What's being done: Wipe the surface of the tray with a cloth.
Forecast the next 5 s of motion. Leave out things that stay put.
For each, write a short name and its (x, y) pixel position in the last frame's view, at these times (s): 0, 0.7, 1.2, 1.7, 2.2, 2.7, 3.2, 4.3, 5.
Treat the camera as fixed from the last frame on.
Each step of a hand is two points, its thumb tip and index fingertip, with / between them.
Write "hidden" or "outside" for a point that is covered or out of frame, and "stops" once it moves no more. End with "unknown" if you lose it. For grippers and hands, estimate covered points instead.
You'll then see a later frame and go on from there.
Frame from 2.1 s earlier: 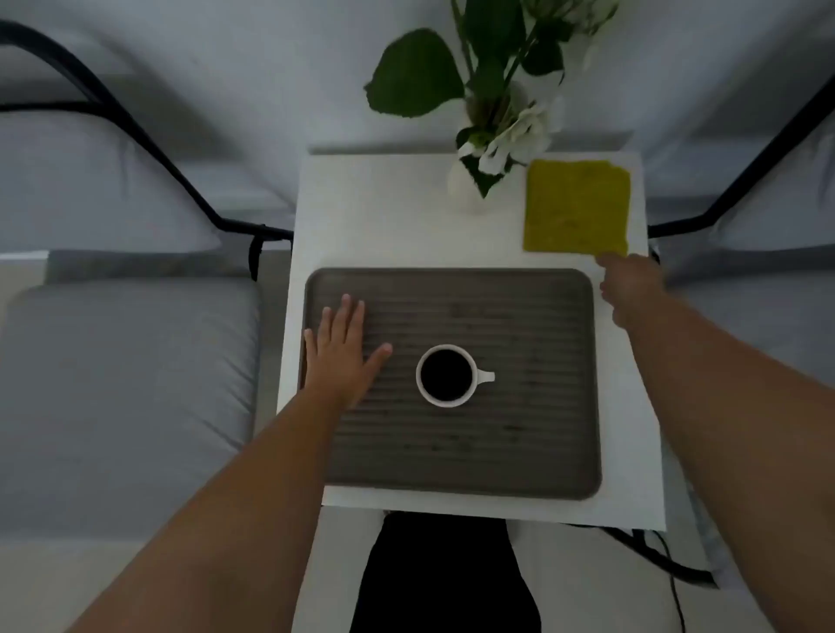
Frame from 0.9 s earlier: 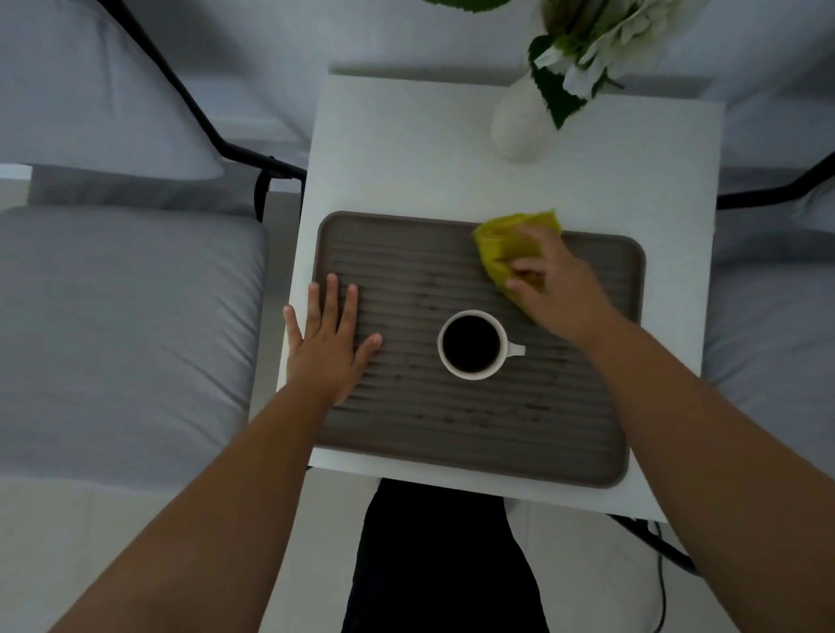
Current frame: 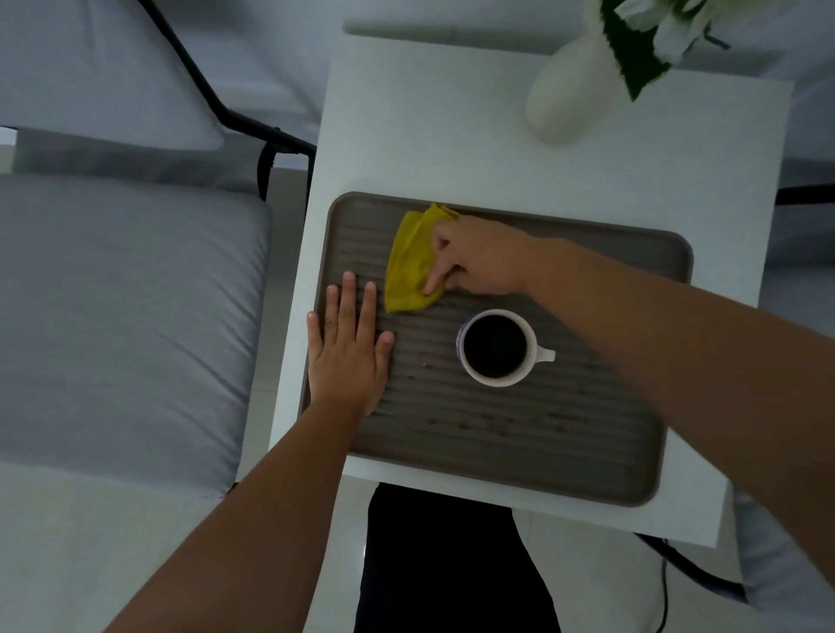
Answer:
yellow cloth: (415, 258) (406, 261) (633, 285) (610, 282) (604, 338) (599, 298) (514, 275) (440, 255) (397, 254)
left hand: (382, 328)/(363, 284) (384, 328)/(363, 283) (387, 329)/(366, 283) (387, 329)/(365, 282) (386, 327)/(366, 281) (349, 307)/(309, 266) (338, 313)/(300, 267) stops
right hand: (449, 288)/(428, 287) (435, 289)/(415, 290) (617, 307)/(608, 289) (590, 299)/(584, 277) (578, 348)/(576, 320) (570, 293)/(561, 265) (471, 256)/(451, 252) (399, 270)/(408, 254) (360, 276)/(361, 267)

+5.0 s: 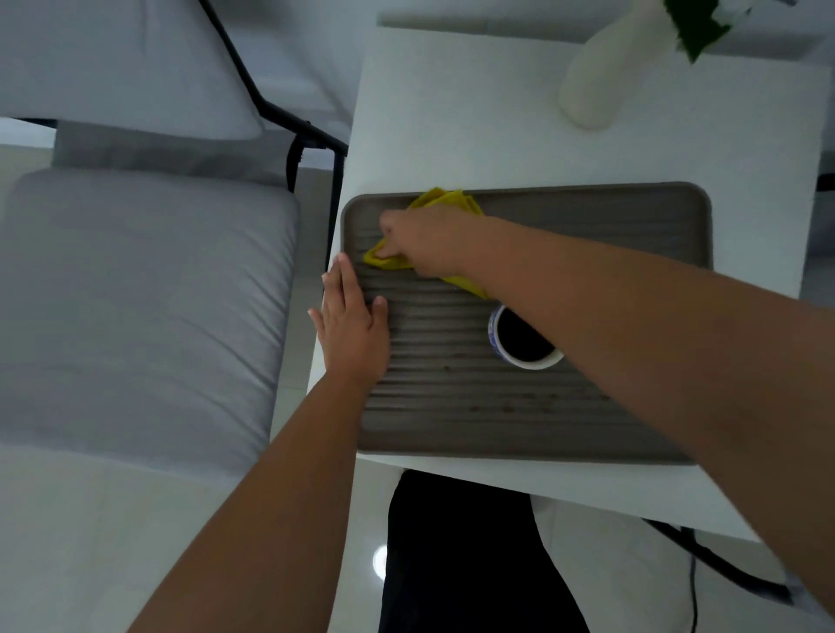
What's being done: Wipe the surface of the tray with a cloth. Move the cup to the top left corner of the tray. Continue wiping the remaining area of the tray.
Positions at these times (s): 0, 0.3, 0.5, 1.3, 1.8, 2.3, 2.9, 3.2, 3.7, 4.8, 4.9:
yellow cloth: (433, 238) (439, 243) (549, 244) (679, 352) (696, 365) (696, 365) (696, 365) (696, 365) (696, 365) (480, 347) (521, 346)
white and blue cup of coffee: (524, 338) (524, 338) (524, 338) (524, 338) (524, 338) (529, 329) (444, 254) (409, 246) stops
left hand: (374, 296)/(338, 253) (375, 295)/(341, 253) (378, 294)/(342, 255) (383, 293)/(342, 252) (510, 382)/(490, 295) (532, 368)/(510, 278) (449, 299)/(412, 218) (415, 285)/(376, 210) (395, 311)/(340, 250) (347, 353)/(333, 314) (347, 353)/(331, 313)
right hand: (395, 260)/(394, 253) (403, 256)/(391, 247) (528, 252)/(482, 252) (653, 353)/(640, 314) (591, 355)/(585, 325) (580, 336)/(575, 329) (492, 248)/(485, 243) (457, 237)/(448, 232) (591, 278)/(601, 255) (452, 340)/(440, 315) (514, 320)/(501, 299)

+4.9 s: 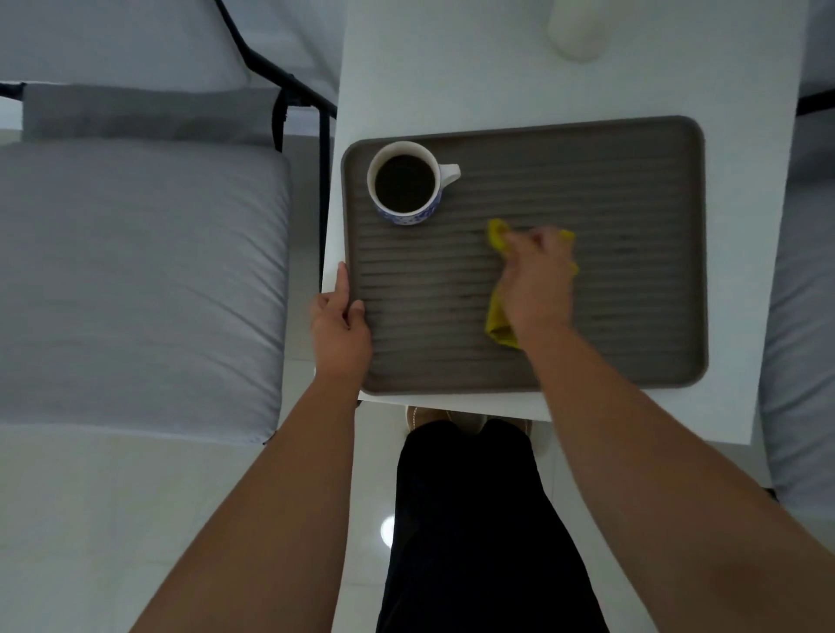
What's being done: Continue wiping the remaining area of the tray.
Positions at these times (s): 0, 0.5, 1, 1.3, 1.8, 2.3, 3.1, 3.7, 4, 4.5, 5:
yellow cloth: (522, 281) (500, 244) (608, 270) (497, 272) (594, 256) (635, 268) (642, 304) (629, 275) (630, 294) (484, 299) (598, 289)
right hand: (513, 256)/(500, 237) (468, 262)/(449, 249) (627, 240)/(629, 216) (485, 263)/(474, 228) (601, 235)/(598, 213) (678, 234)/(686, 212) (654, 295)/(670, 247) (604, 284)/(609, 244) (653, 275)/(664, 231) (443, 326)/(435, 283) (588, 317)/(570, 284)

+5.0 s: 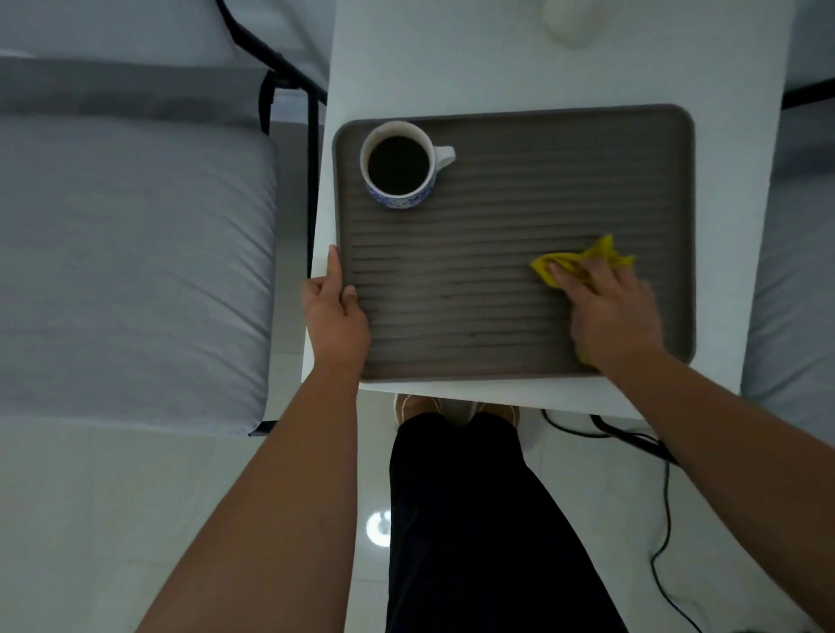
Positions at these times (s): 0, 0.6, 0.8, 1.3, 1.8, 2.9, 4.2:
yellow cloth: (590, 277) (437, 292) (457, 290) (431, 260) (445, 256) (470, 288) (609, 343)
right hand: (580, 304)/(561, 272) (406, 323)/(397, 284) (448, 297)/(435, 271) (406, 293)/(386, 258) (419, 281)/(398, 243) (459, 316)/(441, 290) (616, 340)/(613, 299)

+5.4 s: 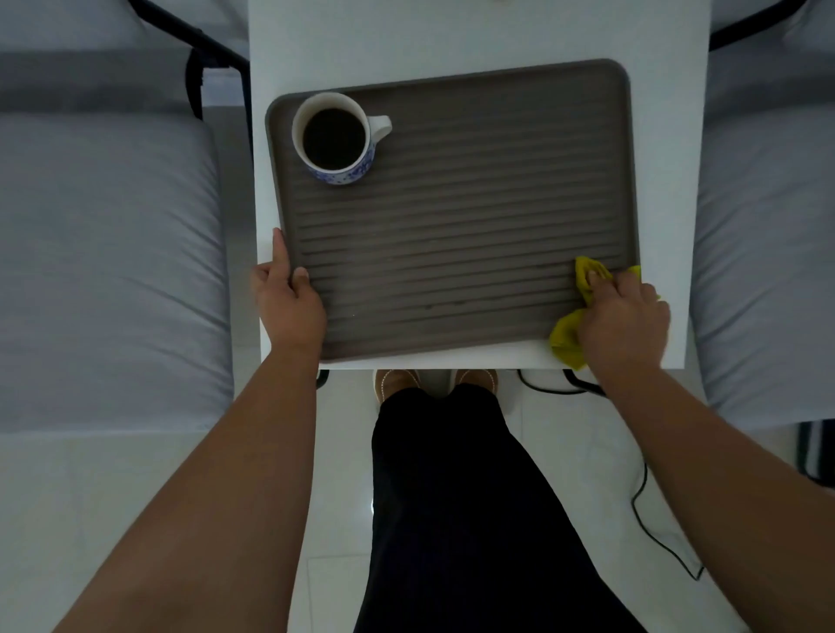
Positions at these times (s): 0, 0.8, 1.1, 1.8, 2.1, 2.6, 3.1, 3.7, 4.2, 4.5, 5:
yellow cloth: (590, 311) (560, 311) (598, 304) (437, 321) (558, 309) (382, 299) (414, 297) (414, 305) (490, 305) (591, 285) (394, 261)
left hand: (294, 272)/(270, 231) (294, 269)/(272, 229) (294, 272)/(271, 229) (296, 271)/(273, 230) (299, 272)/(276, 232) (294, 275)/(281, 243) stops
right hand: (606, 311)/(602, 285) (557, 325)/(541, 301) (604, 294)/(603, 273) (441, 307)/(422, 283) (571, 297)/(563, 272) (355, 337)/(334, 302) (417, 326)/(395, 314) (391, 347)/(357, 331) (479, 336)/(448, 331) (594, 296)/(584, 275) (352, 272)/(336, 235)

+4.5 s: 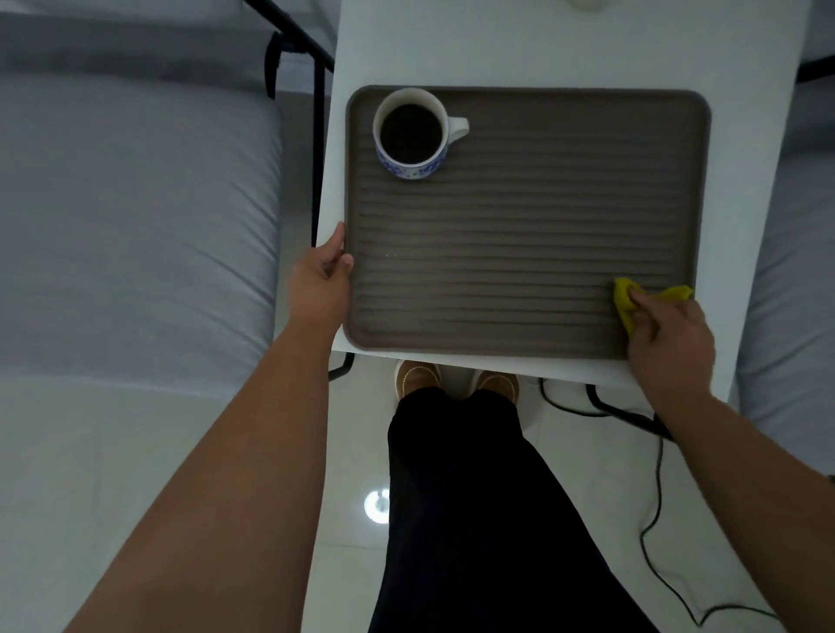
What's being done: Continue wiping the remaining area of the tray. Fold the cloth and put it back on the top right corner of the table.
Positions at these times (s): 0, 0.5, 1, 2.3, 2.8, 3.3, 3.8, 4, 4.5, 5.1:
yellow cloth: (645, 307) (450, 259) (496, 266) (607, 306) (653, 264) outside outside (815, 108) outside outside
left hand: (347, 258)/(341, 228) (346, 260)/(340, 231) (346, 259)/(340, 228) (578, 304)/(573, 284) (576, 281)/(574, 268) (763, 33)/(758, 66) (813, 60)/(785, 86) (809, 84)/(771, 71) (706, 31)/outside (484, 105)/(482, 58)
right hand: (647, 317)/(637, 296) (408, 264)/(397, 227) (508, 297)/(481, 268) (598, 319)/(599, 290) (691, 272)/(692, 258) outside outside outside (776, 51)/(797, 28) (557, 131)/(540, 109)

